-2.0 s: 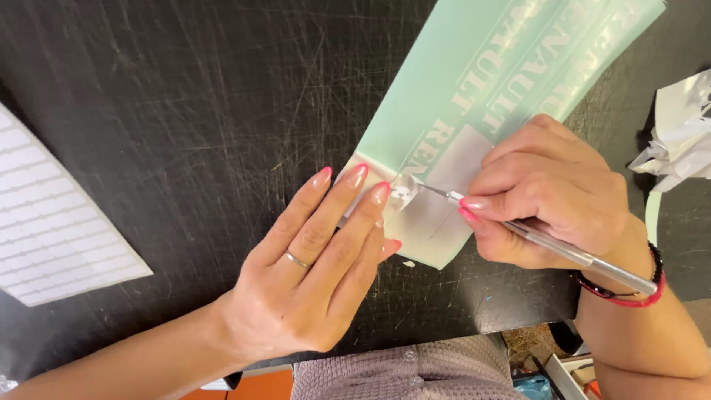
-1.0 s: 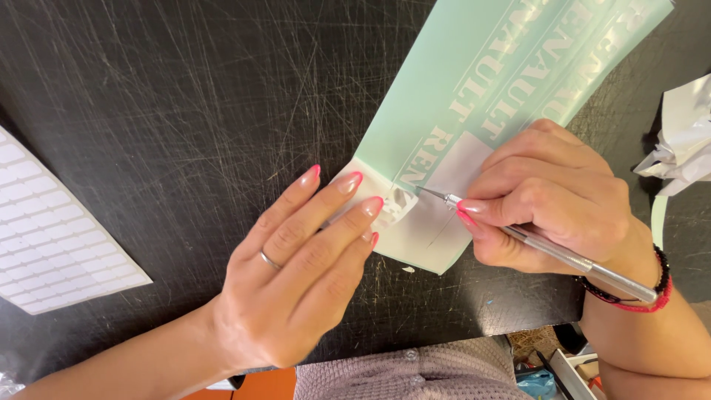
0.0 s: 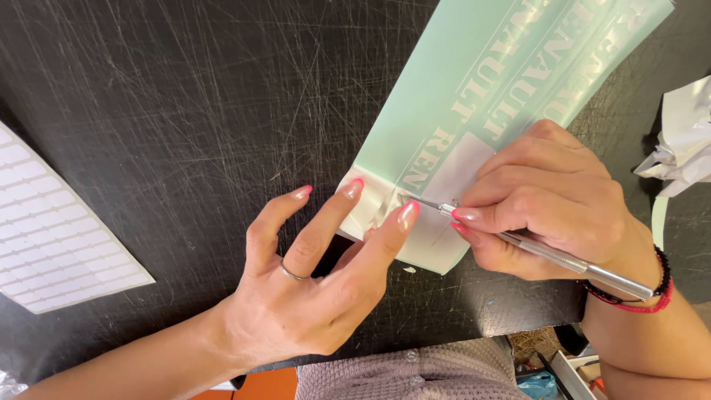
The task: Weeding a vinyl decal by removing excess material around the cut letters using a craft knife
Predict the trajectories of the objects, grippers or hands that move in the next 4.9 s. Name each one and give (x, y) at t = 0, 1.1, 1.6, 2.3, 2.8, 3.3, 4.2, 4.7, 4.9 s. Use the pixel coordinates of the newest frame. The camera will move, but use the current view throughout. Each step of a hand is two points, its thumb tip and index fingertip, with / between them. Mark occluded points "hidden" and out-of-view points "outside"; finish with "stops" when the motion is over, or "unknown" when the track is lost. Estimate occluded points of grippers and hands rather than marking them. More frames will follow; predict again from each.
silver craft knife: (531, 246) (519, 238) (534, 244) (537, 244) (529, 242) (541, 248) (530, 260) (491, 287) (487, 283)
left hand: (367, 252)/(381, 246) (390, 251)/(377, 253) (389, 253)/(377, 254) (390, 251)/(377, 253) (386, 256)/(373, 262) (384, 252)/(374, 255) (373, 251)/(367, 253) (369, 261)/(365, 250) (372, 259)/(365, 256)
right hand: (459, 221)/(481, 224) (452, 216)/(464, 216) (460, 218)/(478, 221) (465, 223)/(477, 221) (458, 216)/(478, 221) (464, 220)/(483, 224) (460, 242)/(478, 232) (447, 249)/(457, 242) (444, 243)/(452, 241)

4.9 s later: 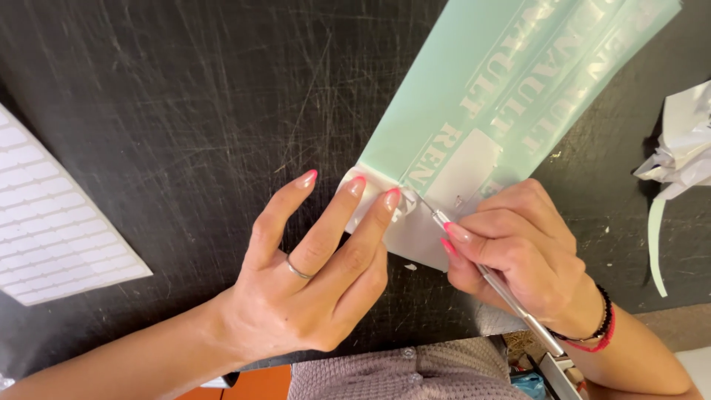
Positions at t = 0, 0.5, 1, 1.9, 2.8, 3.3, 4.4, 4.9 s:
silver craft knife: (493, 279) (488, 272) (486, 268) (485, 265) (487, 266) (492, 271) stops
left hand: (382, 251)/(374, 250) (383, 248)/(373, 251) (383, 247)/(369, 252) (381, 248)/(371, 251) (377, 251)/(369, 258) (375, 251)/(370, 254) (364, 248)/(367, 253) (372, 242)/(367, 250)

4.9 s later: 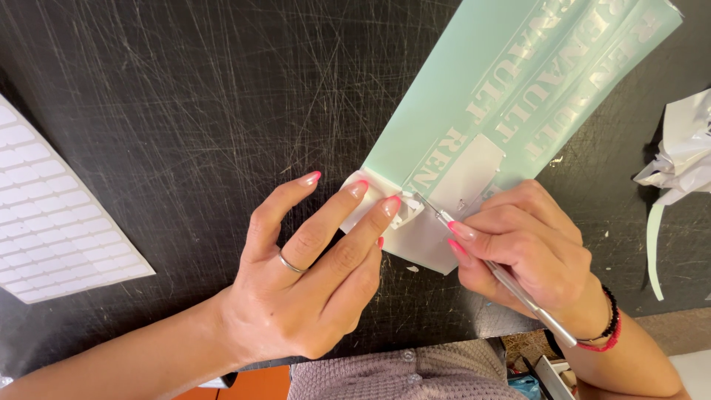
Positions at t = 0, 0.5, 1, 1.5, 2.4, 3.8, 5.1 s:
silver craft knife: (498, 271) (497, 269) (496, 268) (501, 268) (516, 267) (537, 280) (536, 279)
mint green Renault decal sheet: (505, 101) (505, 101) (505, 101) (505, 101) (498, 106) (488, 114) (488, 114)
white strip of excess vinyl: (377, 194) (375, 195) (370, 199) (369, 202) (367, 219) (381, 235) (377, 239)
left hand: (376, 243)/(371, 251) (373, 245)/(368, 254) (367, 253)/(360, 266) (357, 256)/(353, 268) (364, 292)/(358, 283) (399, 303)/(391, 284) (384, 305)/(366, 309)
right hand: (454, 241)/(462, 238) (454, 243)/(461, 236) (455, 239)/(462, 236) (455, 233)/(466, 239) (472, 236)/(474, 227) (471, 251)/(474, 248) (468, 245)/(472, 244)

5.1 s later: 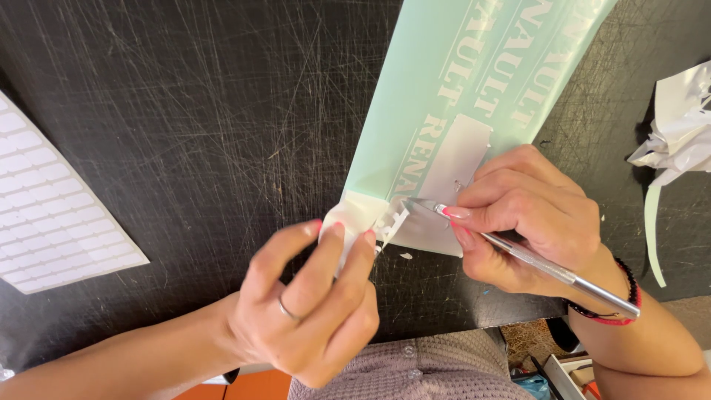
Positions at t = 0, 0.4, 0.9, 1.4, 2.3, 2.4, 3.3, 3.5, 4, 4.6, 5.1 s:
silver craft knife: (524, 256) (534, 256) (539, 272) (482, 159) (488, 154) (487, 154) (489, 155) (490, 152) (488, 152) (485, 156) (482, 157)
mint green Renault decal sheet: (472, 90) (470, 89) (490, 112) (495, 111) (505, 108) (504, 107) stops
white strip of excess vinyl: (363, 218) (366, 214) (347, 196) (341, 208) (342, 216) (341, 214) (343, 217) (339, 222) (330, 214) (335, 211) (324, 206)
left hand: (369, 282)/(354, 288) (390, 262)/(369, 257) (365, 242)/(345, 261) (376, 264)/(344, 270) (347, 261)/(334, 291) (347, 259)/(334, 287) (380, 272)/(355, 282) (354, 291)/(343, 296) (324, 271)/(307, 299) (343, 265)/(328, 288) (293, 254)/(299, 277)
right hand: (456, 224)/(460, 223) (465, 222)/(466, 215) (520, 231)/(515, 188) (388, 168)/(463, 139) (387, 170)/(468, 133) (390, 174)/(464, 130) (383, 190)/(467, 128) (383, 184)/(465, 127) (381, 186)/(465, 123) (383, 199)/(462, 125) (384, 194)/(456, 128)

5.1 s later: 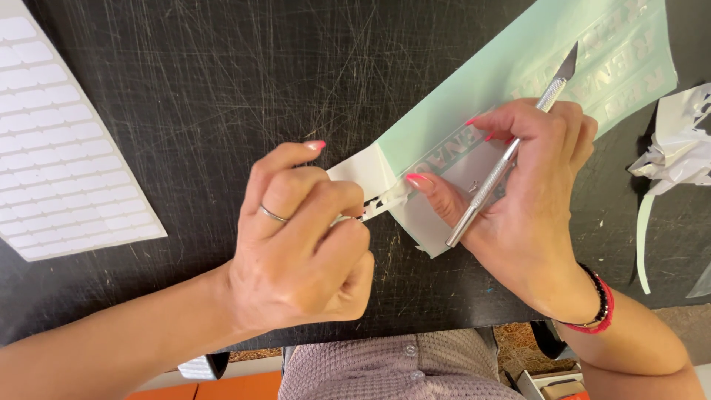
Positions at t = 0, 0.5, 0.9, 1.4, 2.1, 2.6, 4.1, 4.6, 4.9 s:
silver craft knife: (513, 148) (512, 147) (514, 149) (512, 148) (616, 218) (522, 247) (517, 241) stops
white strip of excess vinyl: (367, 180) (366, 204) (365, 201) (367, 206) (372, 188) (375, 181) stops
left hand: (333, 224)/(336, 249) (378, 260)/(362, 277) (381, 243)/(367, 266) (403, 273)/(368, 282) (402, 216)/(377, 256) (396, 209)/(368, 243) (407, 206)/(384, 235) (401, 199)/(383, 231) (394, 206)/(366, 237)
right hand: (413, 180)/(489, 119) (411, 179)/(491, 123) (431, 168)/(489, 116) (413, 176)/(486, 115) (643, 231)/(598, 166) (461, 225)/(472, 228) (459, 216)/(473, 217) stops

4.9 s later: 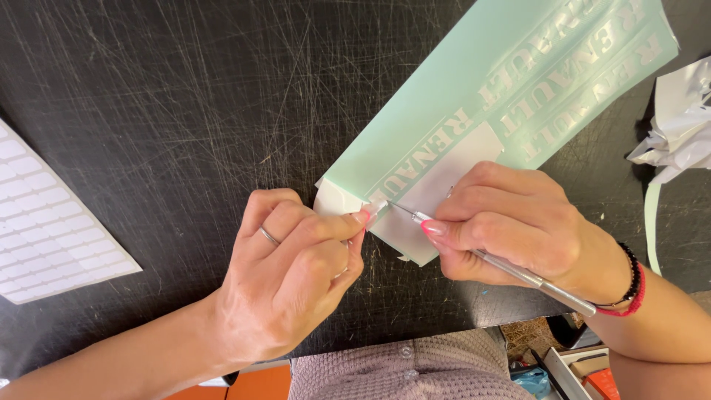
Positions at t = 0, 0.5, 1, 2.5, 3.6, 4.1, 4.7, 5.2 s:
silver craft knife: (493, 259) (500, 256) (479, 252) (471, 250) (487, 265) stops
white strip of excess vinyl: (339, 200) (338, 203) (341, 207) (344, 220) (343, 219) (340, 219) (341, 209) (339, 210)
left hand: (362, 227)/(330, 266) (367, 220)/(346, 256) (369, 232)/(349, 267) (365, 278)/(357, 287) (376, 234)/(356, 277) (372, 242)/(351, 276) (348, 255)/(345, 268) (351, 252)/(345, 269)
right hand: (431, 234)/(448, 233) (435, 235)/(445, 234) (426, 231)/(431, 225) (416, 220)/(456, 236) (427, 233)/(457, 240) (434, 250)/(442, 243) (426, 241)/(435, 241) (428, 247)/(430, 243)

